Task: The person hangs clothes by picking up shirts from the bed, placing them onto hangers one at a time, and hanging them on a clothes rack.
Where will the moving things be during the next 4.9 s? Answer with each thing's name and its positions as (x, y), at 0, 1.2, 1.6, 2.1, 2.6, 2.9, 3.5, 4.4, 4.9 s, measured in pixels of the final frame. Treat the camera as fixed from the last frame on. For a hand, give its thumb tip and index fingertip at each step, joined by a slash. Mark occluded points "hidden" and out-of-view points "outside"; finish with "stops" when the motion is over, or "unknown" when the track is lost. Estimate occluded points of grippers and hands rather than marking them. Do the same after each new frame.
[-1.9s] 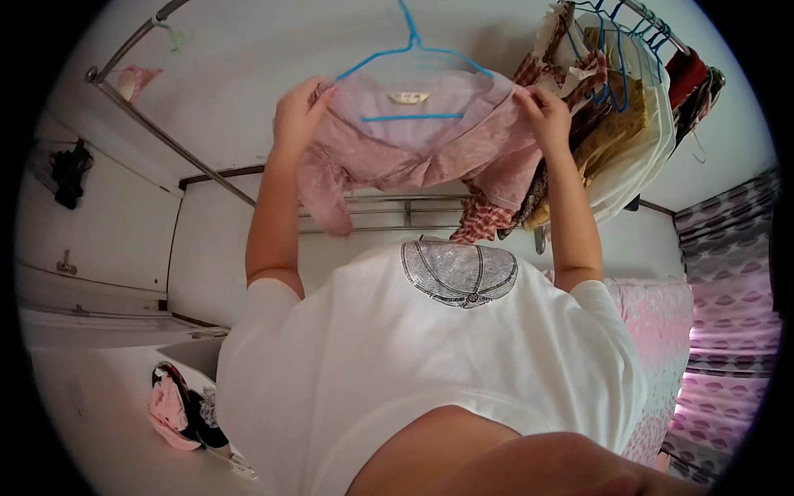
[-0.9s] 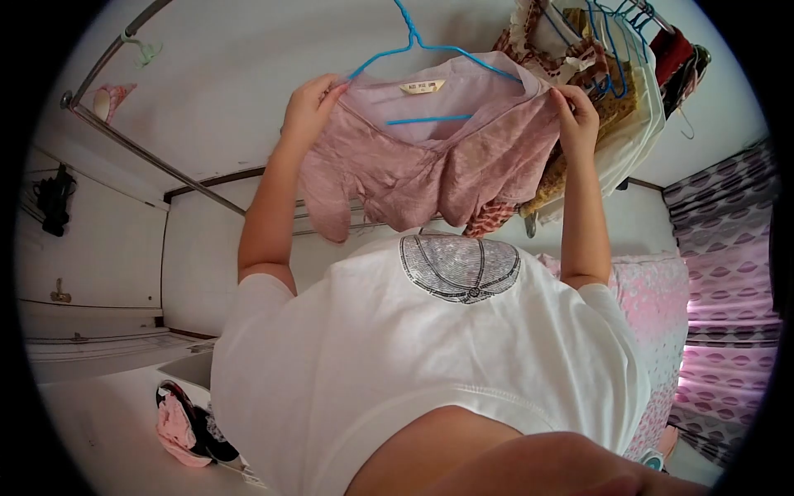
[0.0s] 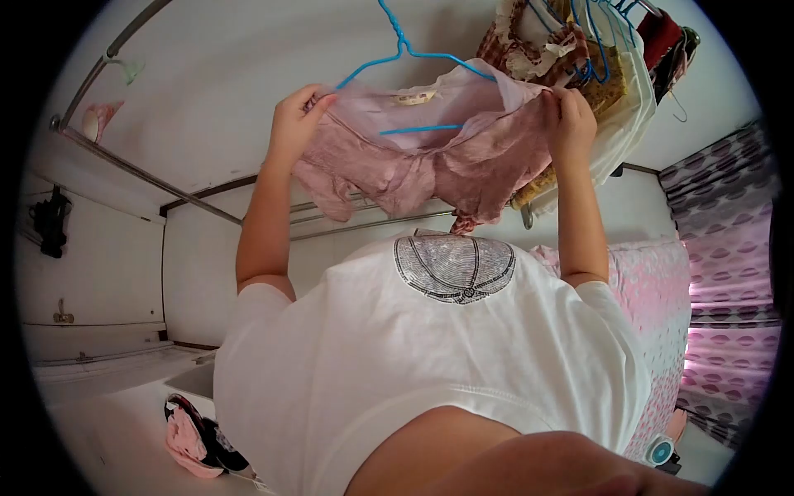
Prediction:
pink blouse: (422, 156) (448, 195) (445, 187) (441, 187) (437, 177) (441, 175) (438, 173) (423, 186) (382, 157)
light blue hanger: (409, 74) (471, 124) (452, 118) (455, 104) (439, 93) (442, 89) (439, 82) (401, 105) (327, 103)
left hand: (335, 97)/(327, 96) (362, 113)/(366, 105) (354, 90)/(359, 85) (367, 97)/(371, 86) (349, 93)/(352, 83) (356, 101)/(357, 93) (345, 92)/(345, 86) (367, 104)/(376, 94) (306, 115)/(307, 119)
right hand: (549, 94)/(553, 93) (545, 183)/(551, 188) (529, 179)/(538, 179) (539, 167)/(549, 168) (566, 164)/(562, 166) (574, 150)/(575, 150) (572, 159)/(590, 151) (501, 164)/(513, 168) (442, 107)/(449, 87)

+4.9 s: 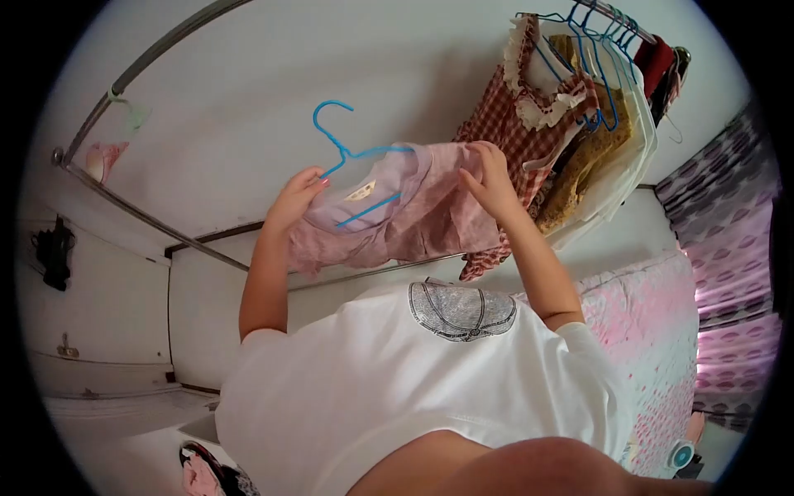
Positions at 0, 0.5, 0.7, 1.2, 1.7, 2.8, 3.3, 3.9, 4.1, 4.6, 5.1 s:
pink blouse: (399, 213) (428, 212) (440, 190) (482, 110) (506, 109) (498, 156) stops
light blue hanger: (354, 171) (422, 125) (441, 108) (540, 37) (544, 30) (571, 52) stops
left hand: (328, 179)/(329, 183) (439, 133)/(435, 130) (463, 123)/(453, 122) (530, 135)/(531, 103) (535, 117)/(536, 98) (547, 307)/(571, 283) (541, 424)/(564, 415) (549, 463)/(572, 457) (557, 466)/(579, 460) (576, 476)/(596, 469) outside/(588, 489)
right hand: (465, 170)/(470, 149) (424, 189)/(454, 150) (469, 191)/(477, 162) (547, 134)/(543, 110) (545, 98)/(545, 81) (555, 317)/(585, 316) (527, 450)/(553, 459) unknown

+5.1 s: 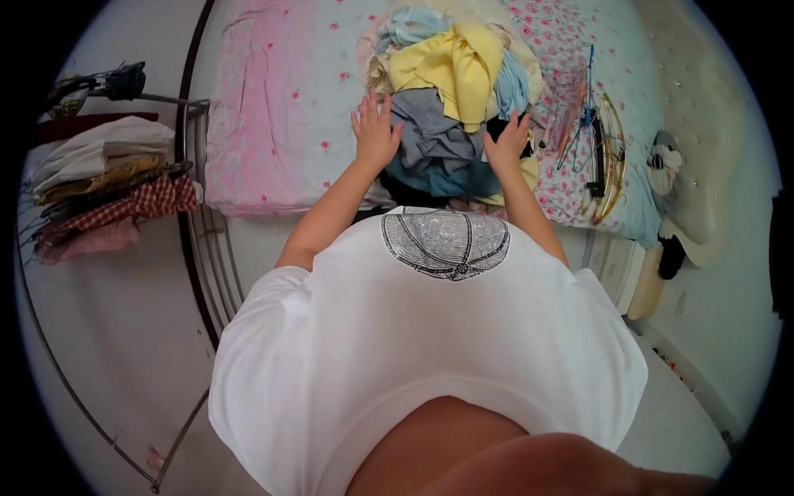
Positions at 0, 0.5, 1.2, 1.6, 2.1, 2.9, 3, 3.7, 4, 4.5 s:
yellow top: (452, 68) (452, 68) (452, 63) (460, 65) (495, 85) (500, 107) (505, 107) (515, 113) (494, 119) (491, 105)
left hand: (400, 125)/(387, 96) (383, 126)/(369, 101) (426, 96)/(421, 76) (451, 89)/(447, 68) (444, 62)/(451, 49) (487, 104)/(485, 97) (476, 107)/(472, 99) (503, 93)/(495, 76) (522, 84)/(522, 81) (475, 66)/(473, 63)
right hand: (485, 132)/(517, 111) (474, 128)/(507, 105) (480, 86)/(503, 69) (491, 66)/(492, 54) (579, 78)/(573, 66) (580, 93)/(566, 87) (596, 98)/(584, 92) (601, 98)/(590, 91) (545, 99)/(541, 94) (565, 110)/(561, 97)

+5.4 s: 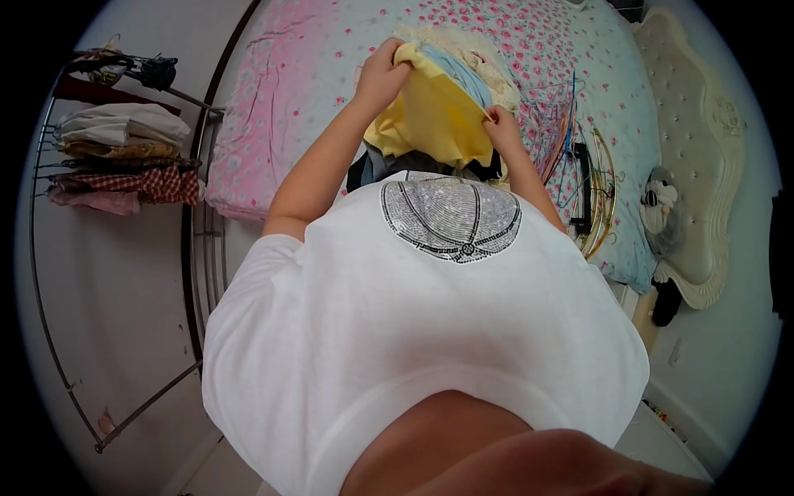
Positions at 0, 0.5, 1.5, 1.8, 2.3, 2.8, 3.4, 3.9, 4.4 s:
yellow top: (428, 117) (432, 122) (422, 133) (427, 139) (470, 146) (505, 149) (486, 147) stops
dark blue hanger: (567, 139) (567, 139) (567, 139) (567, 139) (567, 139) (567, 139) (567, 139) (594, 125) (606, 104)
left hand: (409, 62)/(408, 49) (360, 70)/(362, 58) (345, 115)/(345, 106) (354, 111)/(354, 102) (396, 102)/(402, 97) (450, 102)/(454, 104) (442, 109)/(446, 109) (445, 100)/(447, 101) (453, 100)/(455, 101)
right hand: (482, 122)/(485, 117) (522, 148)/(525, 144) (528, 162)/(522, 157) (520, 166)/(509, 162) (556, 158)/(547, 154) (591, 159)/(586, 158) (552, 139)/(553, 143) (596, 145)/(584, 145) (604, 133)/(591, 138)

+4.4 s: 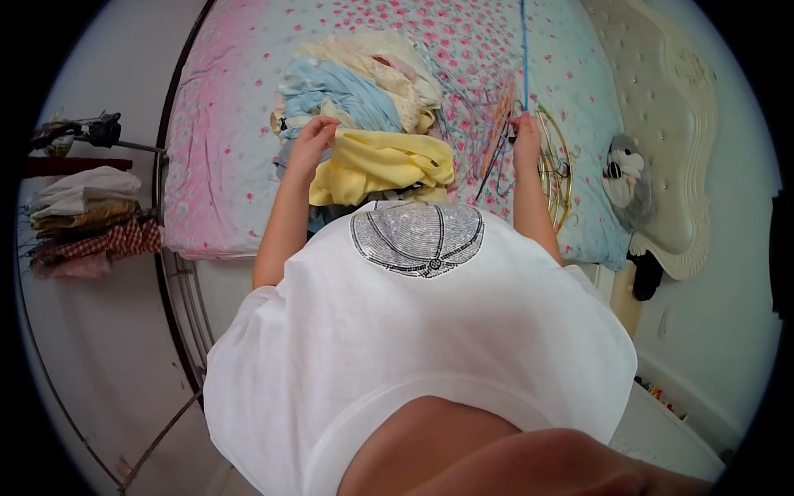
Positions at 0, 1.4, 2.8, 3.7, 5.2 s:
yellow top: (382, 165) (314, 197) (290, 207) (305, 180) (292, 171)
dark blue hanger: (525, 81) (337, 156) (396, 168) (295, 100) (364, 143)
left hand: (333, 125)/(338, 124) (218, 174)/(246, 176) (244, 156)/(249, 149) (297, 82)/(303, 77) (236, 103)/(250, 88)
right hand: (527, 114)/(514, 123) (476, 169)/(473, 170) (438, 170)/(429, 170) (305, 137)/(311, 129) (410, 125)/(407, 141)

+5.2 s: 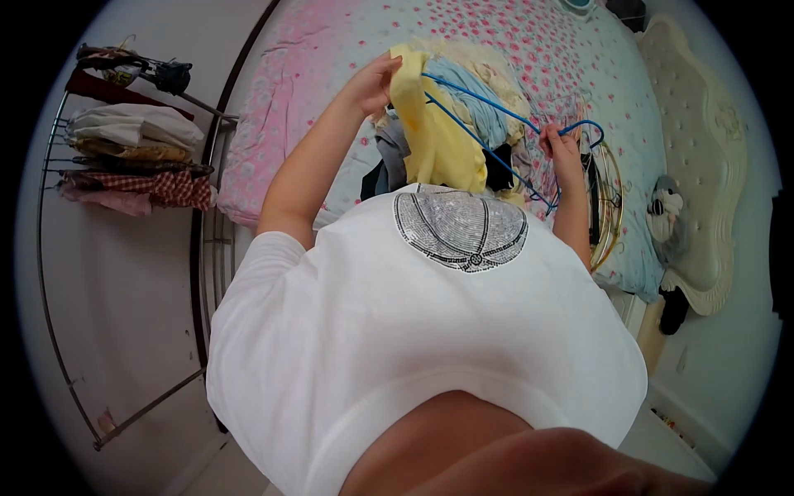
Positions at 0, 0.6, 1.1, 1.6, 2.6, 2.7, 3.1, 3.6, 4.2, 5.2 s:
yellow top: (434, 136) (437, 130) (436, 140) (439, 150) (434, 143) (427, 146) (429, 134) (433, 137) (446, 138) (448, 146)
dark blue hanger: (502, 130) (490, 117) (482, 121) (470, 120) (485, 84) (487, 83) (487, 68) (434, 69) (426, 75) (451, 100)
left hand: (399, 58)/(410, 51) (420, 65)/(421, 59) (418, 86)/(424, 76) (448, 104)/(448, 98) (434, 75)/(430, 70) (435, 76)/(432, 71) (427, 66)/(424, 59) (358, 70)/(359, 63) (344, 87)/(346, 85) (383, 95)/(381, 91)
right hand: (549, 125)/(541, 138) (538, 117)/(527, 129) (523, 110)/(514, 122) (501, 105)/(496, 118) (457, 105)/(465, 98) (431, 116)/(438, 108) (438, 137)/(449, 127) (510, 163)/(521, 162) (556, 142)/(560, 134) (538, 125)/(540, 111)

